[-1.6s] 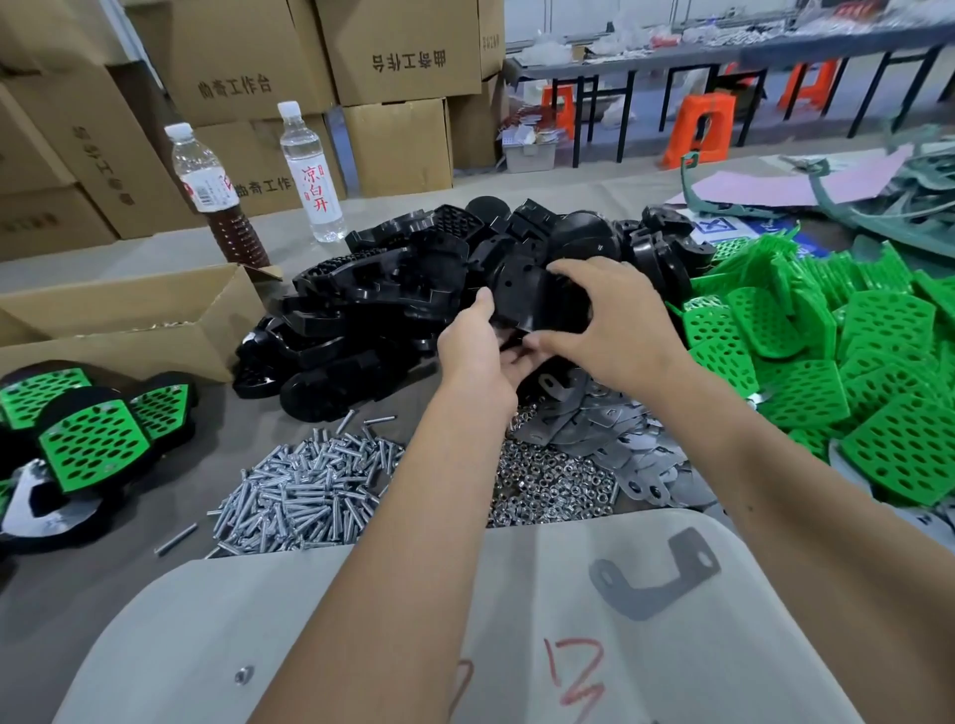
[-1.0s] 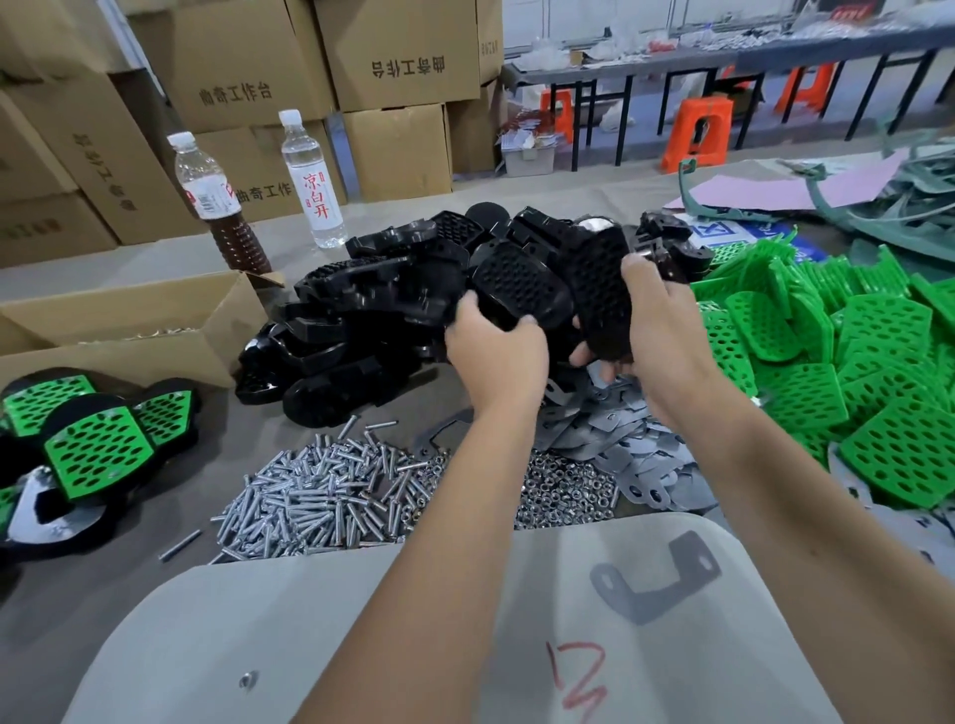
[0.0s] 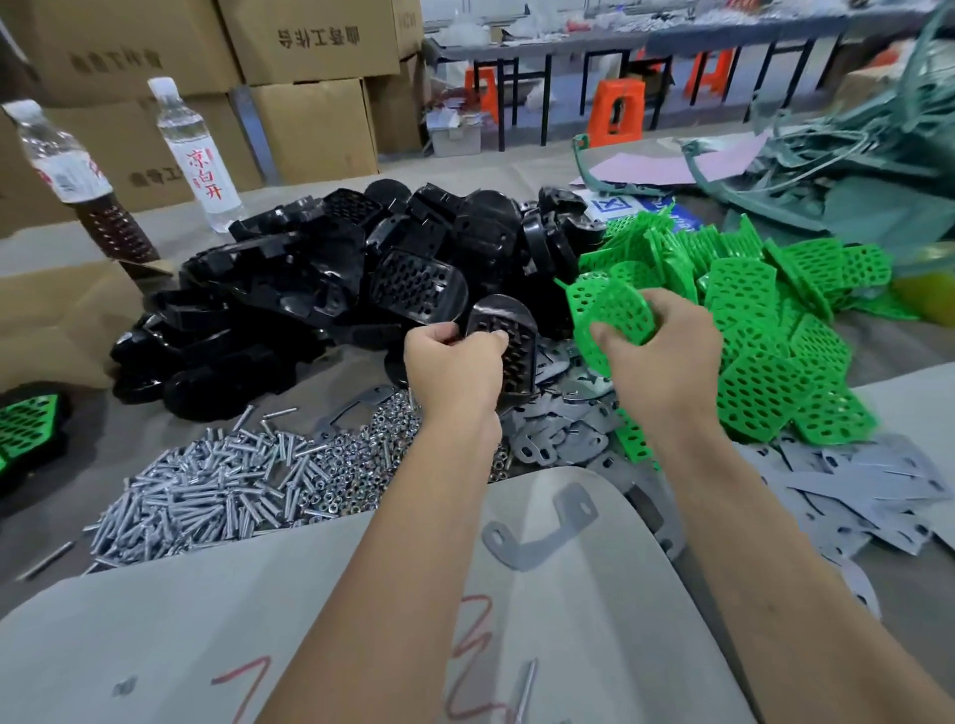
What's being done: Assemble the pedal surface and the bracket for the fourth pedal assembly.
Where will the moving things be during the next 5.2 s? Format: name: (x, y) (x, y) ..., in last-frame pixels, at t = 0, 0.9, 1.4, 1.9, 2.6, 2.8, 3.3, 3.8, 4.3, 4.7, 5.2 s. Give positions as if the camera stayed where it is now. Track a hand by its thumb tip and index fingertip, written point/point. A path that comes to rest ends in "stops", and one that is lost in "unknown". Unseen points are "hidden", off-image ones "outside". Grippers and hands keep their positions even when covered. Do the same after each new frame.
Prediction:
black plastic pedal base: (501, 346) (345, 402) (353, 383) (376, 396) (386, 387) (380, 392) (369, 385) (363, 385) (362, 384) (340, 390) (376, 398)
green perforated pedal plate: (610, 318) (407, 375) (418, 371) (398, 386) (408, 382) (400, 387) (433, 368) (426, 368) (446, 367) (379, 392) (392, 399)
left hand: (499, 331)/(462, 325) (304, 384)/(322, 373) (344, 414)/(328, 368) (319, 376)/(363, 373) (339, 377)/(367, 411) (331, 382)/(364, 397) (310, 380)/(345, 391) (304, 380)/(342, 391) (298, 373)/(332, 404) (295, 370)/(325, 415) (326, 370)/(359, 388)
right hand: (592, 323)/(608, 312) (412, 365)/(419, 365) (432, 358)/(430, 332) (398, 367)/(401, 336) (402, 367)/(409, 335) (391, 374)/(401, 340) (428, 355)/(437, 339) (422, 357)/(428, 349) (433, 380)/(414, 348) (380, 392)/(367, 377) (384, 381)/(386, 368)

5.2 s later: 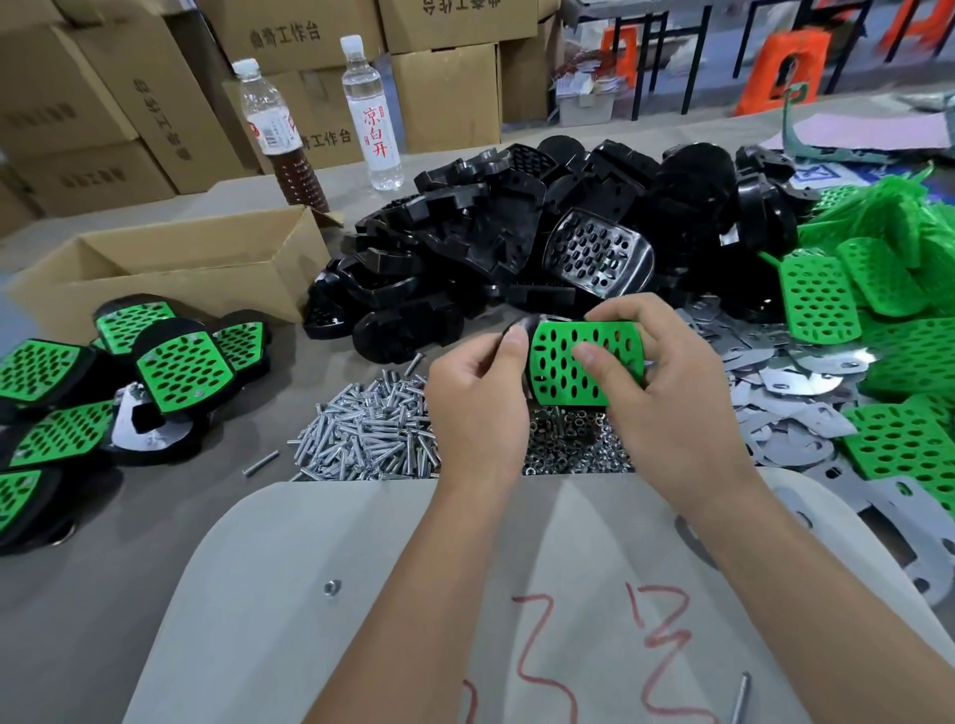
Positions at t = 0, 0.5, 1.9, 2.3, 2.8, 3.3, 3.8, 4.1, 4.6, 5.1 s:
black plastic pedal base: (567, 360) (566, 360) (564, 369) (574, 357) (567, 354) (580, 355) (600, 387) (586, 376) (567, 340) (552, 327)
green perforated pedal plate: (586, 363) (587, 360) (585, 369) (594, 353) (584, 351) (597, 353) (613, 386) (599, 372) (582, 342) (562, 334)
left hand: (518, 324)/(548, 347) (504, 337)/(531, 360) (552, 356)/(533, 368) (557, 357)/(553, 347) (545, 349)/(545, 340) (560, 353)/(558, 342) (572, 347)/(582, 387) (543, 336)/(568, 359) (549, 361)/(546, 347) (540, 344)/(540, 339)
right hand: (580, 343)/(586, 329) (583, 333)/(620, 323) (578, 344)/(619, 337) (590, 330)/(590, 342) (620, 302)/(589, 340) (634, 297)/(598, 343) (643, 291)/(680, 385) (644, 298)/(644, 379) (618, 327)/(594, 355) (591, 360)/(583, 343)

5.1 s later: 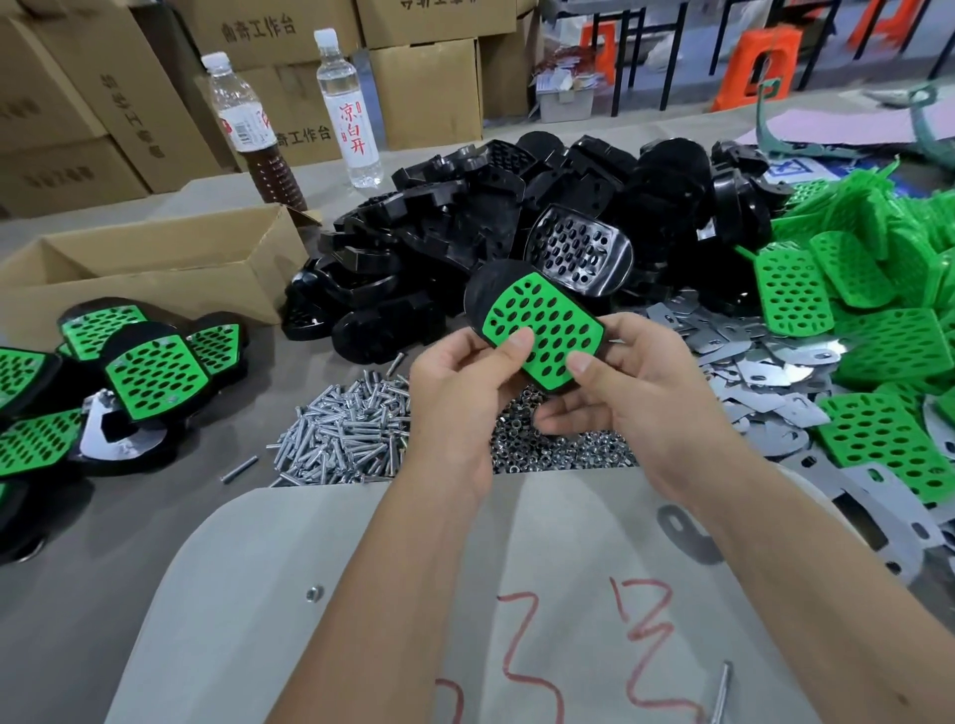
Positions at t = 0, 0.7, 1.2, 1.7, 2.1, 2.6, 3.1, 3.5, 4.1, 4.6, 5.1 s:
black plastic pedal base: (533, 324) (518, 333) (503, 350) (510, 329) (456, 323) (353, 318) (417, 318) (506, 356) (531, 373) (519, 368) (519, 365)
green perforated pedal plate: (543, 330) (530, 339) (515, 356) (517, 337) (463, 330) (361, 326) (424, 327) (508, 368) (535, 387) (521, 381) (522, 380)
long silver screw: hidden hidden hidden hidden hidden hidden (521, 369) (556, 335) (555, 340) stops
left hand: (522, 341)/(521, 336) (469, 320)/(489, 349) (476, 331)/(490, 329) (519, 317)/(519, 322) (480, 321)/(482, 306) (367, 312)/(361, 300) (434, 310)/(423, 294) (524, 355)/(515, 333) (555, 370)/(532, 343) (541, 370)/(522, 347) (542, 366)/(518, 348)
right hand: (572, 356)/(564, 339) (557, 367)/(556, 350) (546, 379)/(549, 365) (546, 368)/(549, 356) (520, 369)/(548, 340) (454, 417)/(432, 402) (519, 375)/(506, 368) (569, 324)/(574, 322) (559, 332)/(567, 333) (554, 337)/(557, 334) (562, 336)/(567, 345)

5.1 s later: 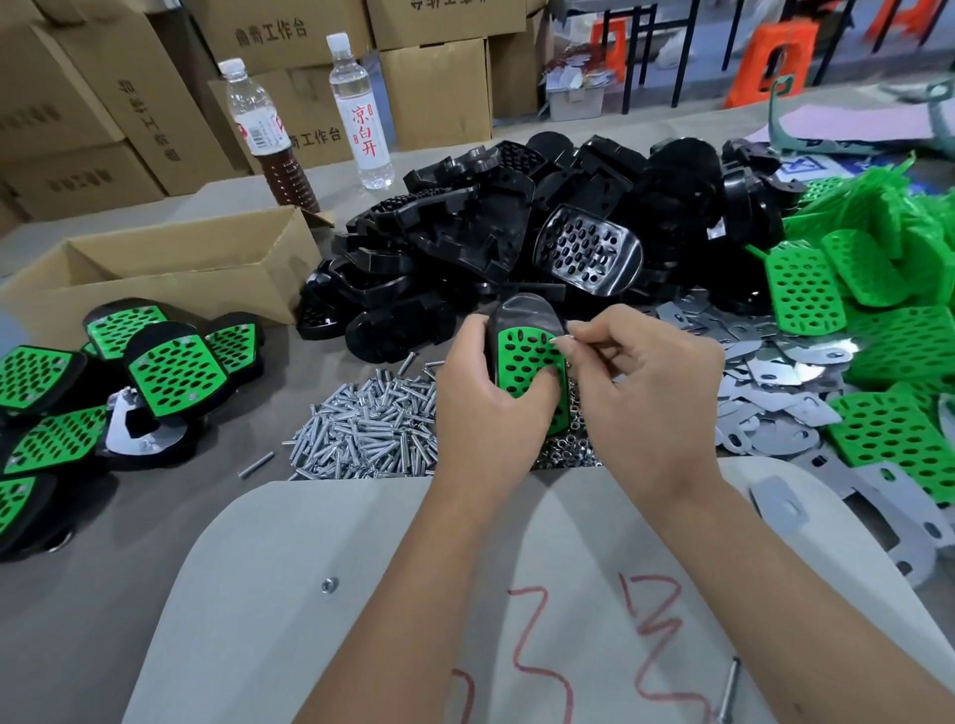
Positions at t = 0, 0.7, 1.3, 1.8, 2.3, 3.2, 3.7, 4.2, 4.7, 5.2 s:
black plastic pedal base: (530, 363) (536, 348) (542, 346) (540, 362) (498, 351) (424, 330) (417, 329) (433, 329) (505, 335) (525, 323)
green perforated pedal plate: (533, 378) (539, 363) (544, 362) (541, 377) (493, 364) (428, 341) (421, 341) (437, 341) (510, 350) (522, 335)
long silver screw: (560, 340) (561, 333) (564, 321) (564, 328) (530, 329) (444, 300) (434, 299) (452, 299) (523, 311) (536, 308)
long silver screw: hidden hidden hidden hidden hidden hidden hidden (500, 367) (552, 338) (540, 334)
left hand: (552, 364)/(529, 346) (552, 360)/(529, 335) (565, 347)/(537, 336) (563, 364)/(555, 324) (513, 357)/(510, 315) (445, 326)/(429, 311) (437, 326)/(418, 308) (443, 325)/(434, 306) (509, 336)/(500, 313) (528, 337)/(508, 286)
right hand: (572, 334)/(577, 343) (577, 322)/(596, 364) (569, 308)/(579, 364) (563, 323)/(553, 350) (538, 337)/(539, 345) (475, 431)/(488, 433) (474, 428)/(492, 401) (524, 354)/(523, 371) (565, 331)/(550, 346) (557, 325)/(550, 336)

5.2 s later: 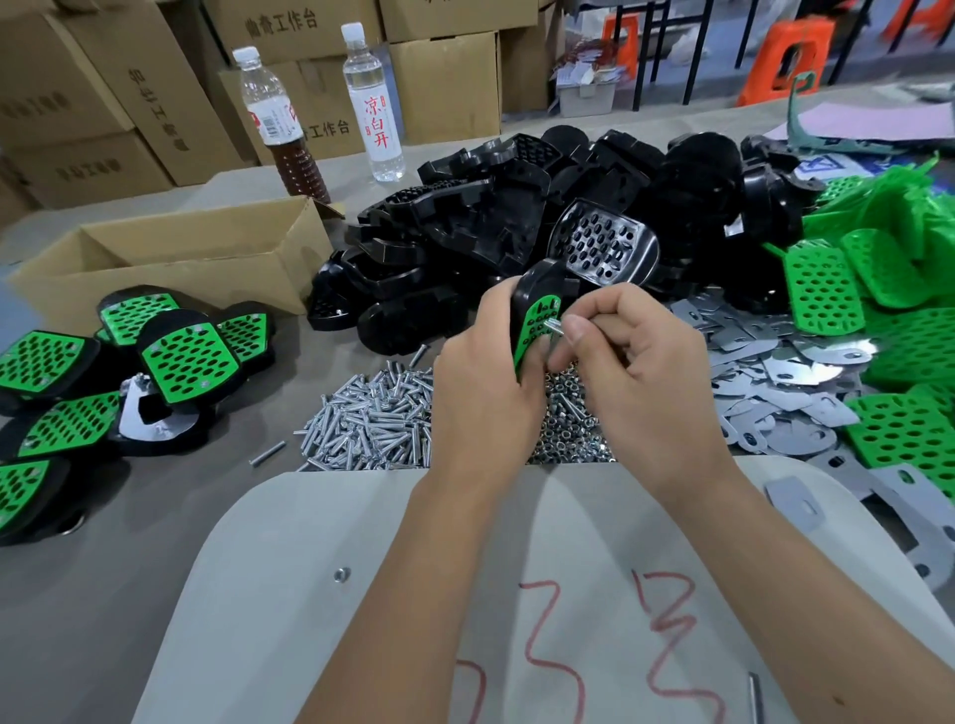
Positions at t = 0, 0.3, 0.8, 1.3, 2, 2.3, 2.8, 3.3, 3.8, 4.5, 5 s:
black plastic pedal base: (540, 318) (548, 322) (559, 328) (571, 343) (566, 336) (570, 338) (563, 339) (534, 331) (490, 333) (495, 313) (518, 321)
green perforated pedal plate: (537, 330) (547, 334) (557, 343) (569, 361) (570, 348) (573, 349) (566, 355) (542, 343) (498, 342) (504, 313) (526, 322)
long silver screw: (552, 303) hidden hidden hidden hidden hidden (573, 316) (549, 296) (499, 295) (489, 276) (518, 284)
long silver screw: (557, 328) (570, 318) (575, 324) (587, 335) (568, 327) (570, 329) (569, 339) (509, 312) (461, 313) (466, 300) (484, 311)
left hand: (543, 331)/(523, 280) (547, 332)/(535, 283) (560, 339)/(548, 291) (600, 345)/(588, 298) (594, 354)/(585, 316) (599, 337)/(595, 322) (590, 345)/(581, 316) (505, 321)/(528, 309) (458, 320)/(479, 312) (452, 303)/(477, 301) (530, 339)/(511, 308)
right hand: (574, 320)/(567, 331) (560, 330)/(574, 315) (571, 321)/(586, 334) (602, 300)/(617, 328) (574, 317)/(613, 345) (577, 316)/(622, 349) (587, 302)/(603, 346) (605, 295)/(608, 320) (694, 326)/(681, 312) (682, 336)/(699, 329) (706, 339)/(714, 340)

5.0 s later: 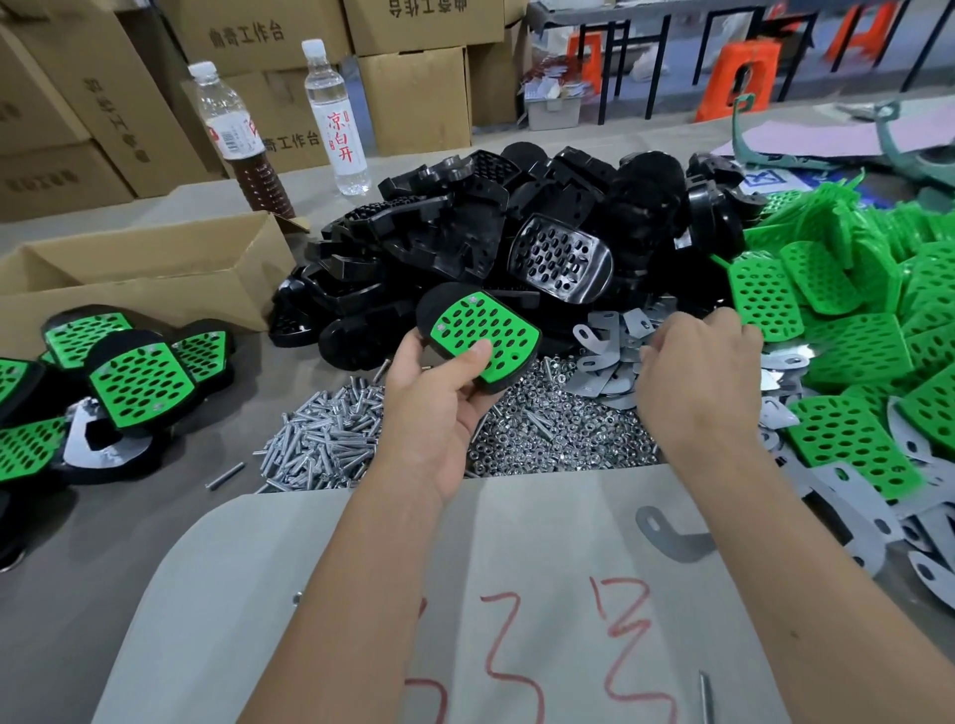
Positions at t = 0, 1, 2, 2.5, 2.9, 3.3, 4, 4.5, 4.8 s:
short silver screw: hidden (550, 346) (519, 363) (516, 353) (524, 334) (523, 341) hidden hidden hidden
left hand: (490, 353)/(471, 322) (486, 345)/(463, 315) (497, 362)/(470, 321) (491, 355)/(460, 316) (512, 338)/(468, 312) (517, 350)/(482, 322) (503, 354)/(490, 334) (476, 367)/(482, 332) (492, 352)/(487, 315)
right hand: (659, 347)/(667, 348) (565, 332)/(554, 320) (530, 358)/(540, 369) (526, 338)/(519, 356) (541, 322)/(523, 358) (530, 331)/(521, 351) (520, 358)/(526, 336) (517, 362)/(511, 336) (531, 354)/(527, 344)

